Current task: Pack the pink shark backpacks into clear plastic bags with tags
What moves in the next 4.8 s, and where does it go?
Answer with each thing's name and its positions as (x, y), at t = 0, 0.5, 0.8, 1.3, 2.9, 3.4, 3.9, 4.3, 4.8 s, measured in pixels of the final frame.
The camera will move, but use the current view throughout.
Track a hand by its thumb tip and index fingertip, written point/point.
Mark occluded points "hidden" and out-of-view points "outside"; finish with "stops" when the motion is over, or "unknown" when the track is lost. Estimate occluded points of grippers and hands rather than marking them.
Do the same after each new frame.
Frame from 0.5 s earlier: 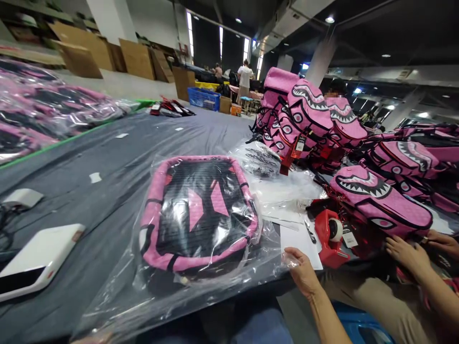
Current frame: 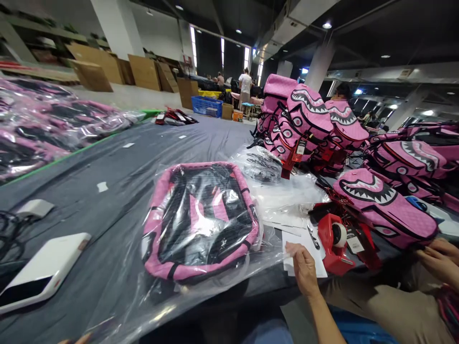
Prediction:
pink backpack in clear plastic bag: (202, 218) (205, 218) (207, 216) (210, 216) hidden hidden (202, 222) (202, 215) (202, 216)
right hand: (300, 250)/(291, 258) (283, 233)/(280, 241) (284, 233)/(280, 241) (288, 237)/(283, 244) (348, 249)/(349, 257) (356, 272)/(356, 280) (303, 264)/(306, 278) (239, 261)/(243, 260) (243, 238)/(244, 222)

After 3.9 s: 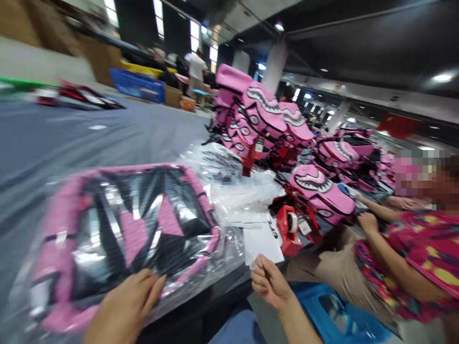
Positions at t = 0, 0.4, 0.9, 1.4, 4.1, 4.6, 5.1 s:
pink backpack in clear plastic bag: (136, 237) (135, 228) (136, 229) (138, 227) (135, 232) (134, 228) (141, 225)
left hand: (163, 280)/(159, 292) (165, 272)/(161, 292) (165, 272)/(163, 287) (164, 273)/(162, 290) (72, 330)/(81, 322) (68, 317)/(81, 326) (72, 318)/(81, 325)
right hand: (259, 253)/(262, 264) (192, 269)/(197, 266) (197, 243)/(198, 226) (184, 294)/(181, 263) (242, 257)/(244, 268) (114, 302)/(119, 282) outside/(107, 306)

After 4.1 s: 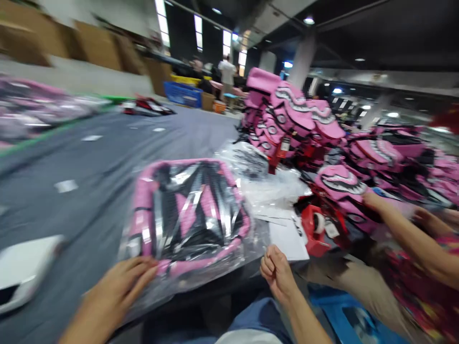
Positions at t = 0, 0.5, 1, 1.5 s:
pink backpack in clear plastic bag: (189, 212) (189, 209) (193, 208) (198, 208)
left hand: (156, 273)/(157, 271) (154, 264)/(158, 273) (156, 265)/(157, 273) (155, 271)/(155, 248)
right hand: (271, 246)/(271, 257) (176, 262)/(179, 249) (159, 289)/(171, 264) (227, 237)/(236, 244)

